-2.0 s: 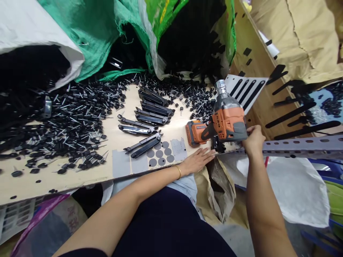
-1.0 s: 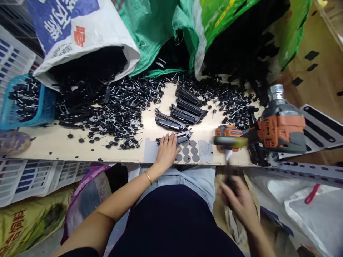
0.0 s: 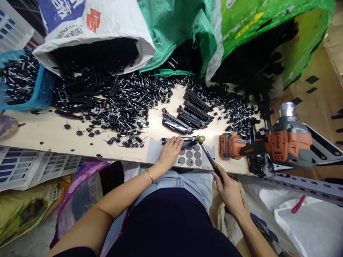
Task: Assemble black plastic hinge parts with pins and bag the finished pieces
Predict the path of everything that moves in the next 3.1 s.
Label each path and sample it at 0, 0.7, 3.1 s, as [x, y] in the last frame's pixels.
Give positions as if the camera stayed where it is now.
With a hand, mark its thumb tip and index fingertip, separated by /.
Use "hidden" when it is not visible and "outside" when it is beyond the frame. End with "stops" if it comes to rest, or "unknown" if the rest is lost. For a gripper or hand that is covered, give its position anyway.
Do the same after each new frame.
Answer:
small hammer with black handle: [207, 153] [225, 134] hidden
left hand: [177, 146]/[184, 138] [189, 121]/[191, 111] [172, 136]/[180, 145]
right hand: [215, 171]/[215, 162] [226, 152]/[227, 144] [208, 102]/[207, 100]

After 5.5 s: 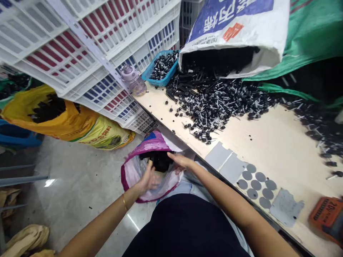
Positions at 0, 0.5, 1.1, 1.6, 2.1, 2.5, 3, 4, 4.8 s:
black plastic hinge channel piece: hidden hidden hidden hidden hidden [303, 97] [296, 121] [277, 183] [268, 173]
left hand: [156, 165]/[163, 169] [209, 134]/[210, 130] [222, 87]/[220, 77] [221, 85]/[221, 76] [221, 85]/[221, 75] [221, 84]/[221, 75] [239, 94]/[239, 86] [232, 155]/[238, 157] [245, 165]/[250, 160]
right hand: [161, 153]/[163, 156] [258, 172]/[255, 169] [297, 126]/[308, 120] [284, 85]/[306, 76] [295, 86]/[318, 72] [300, 107]/[308, 94] unknown

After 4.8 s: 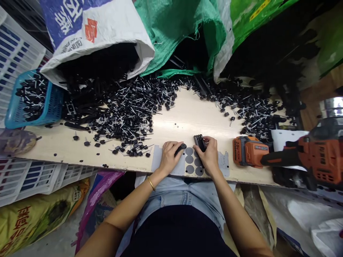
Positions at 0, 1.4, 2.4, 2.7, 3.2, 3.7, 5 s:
black plastic hinge channel piece: [200, 143] [196, 152] [195, 152] [194, 152] [195, 160] [193, 149] [191, 146]
short black plastic hinge link: [180, 148] [187, 146] hidden hidden hidden hidden [177, 165]
left hand: [182, 149]/[183, 142] [190, 149]/[192, 144] [190, 148]/[196, 141] [190, 149]/[195, 142] [180, 152]/[194, 146] [183, 146]/[187, 141] [194, 152]/[190, 146]
right hand: [196, 144]/[204, 139] [194, 155]/[193, 144] [196, 157]/[195, 141] [195, 157]/[194, 143] [231, 148]/[225, 138] [235, 102]/[236, 94] [213, 145]/[209, 146]

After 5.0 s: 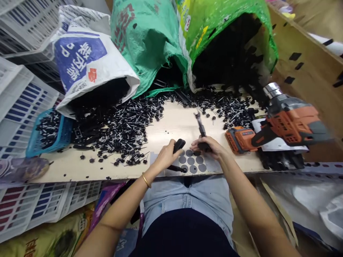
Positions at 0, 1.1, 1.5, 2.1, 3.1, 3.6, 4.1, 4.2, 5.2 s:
black plastic hinge channel piece: [178, 146] [186, 173] [188, 173] [189, 173] [180, 151] [185, 149] [185, 147] [188, 146] [179, 146]
long forked black plastic hinge arm: [202, 130] [190, 139] [196, 144] [199, 145] [196, 144] [198, 142] [199, 145] stops
left hand: [182, 150]/[178, 146] [192, 179]/[191, 174] [189, 183]/[192, 178] [187, 182]/[191, 179] [179, 157]/[178, 153] [178, 148]/[181, 145] [181, 147]/[183, 145] [184, 148]/[186, 143] [143, 129]/[146, 127]
right hand: [196, 141]/[193, 143] [186, 151]/[188, 158] [187, 154]/[190, 162] [191, 155]/[195, 163] [192, 156]/[196, 161] [187, 152]/[184, 145] [201, 131]/[202, 125] [208, 119]/[212, 115] [193, 141]/[196, 139]

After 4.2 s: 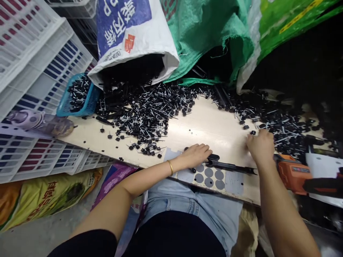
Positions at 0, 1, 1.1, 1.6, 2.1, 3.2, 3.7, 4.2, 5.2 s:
black plastic hinge channel piece: [212, 158] [202, 156] [202, 156] [201, 155] [205, 157] [194, 149] [192, 148] [210, 157] [201, 200]
short black plastic hinge link: [192, 170] [192, 170] [192, 170] [192, 170] [197, 161] [184, 151] [182, 147] hidden hidden
long forked black plastic hinge arm: [234, 168] [230, 168] [231, 167] [237, 169] [240, 171] [227, 173] [220, 168] [240, 174] [217, 211]
left hand: [206, 159]/[210, 154] [167, 123]/[170, 122] [168, 124]/[172, 122] [182, 147]/[187, 146] [190, 150]/[193, 149] [191, 161]/[185, 141] [190, 156]/[184, 139] [197, 175]/[209, 150] [204, 229]/[209, 202]
right hand: [244, 134]/[252, 131] [223, 158]/[226, 156] [221, 159]/[222, 156] [214, 169]/[214, 156] [215, 169]/[220, 157] [199, 154]/[188, 141] [198, 153]/[190, 139] [218, 167]/[216, 154] [205, 218]/[216, 227]

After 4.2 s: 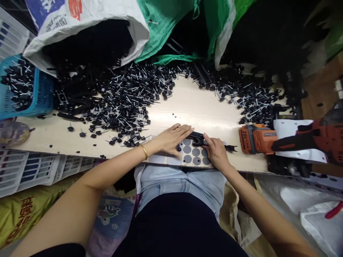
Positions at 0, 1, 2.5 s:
black plastic hinge channel piece: [197, 137] [190, 177] [192, 96]
long forked black plastic hinge arm: [224, 147] [204, 183] [208, 138]
left hand: [186, 156]/[195, 130] [195, 201]/[198, 177] [170, 86]/[174, 72]
right hand: [205, 146]/[202, 133] [195, 192]/[205, 197] [199, 127]/[199, 121]

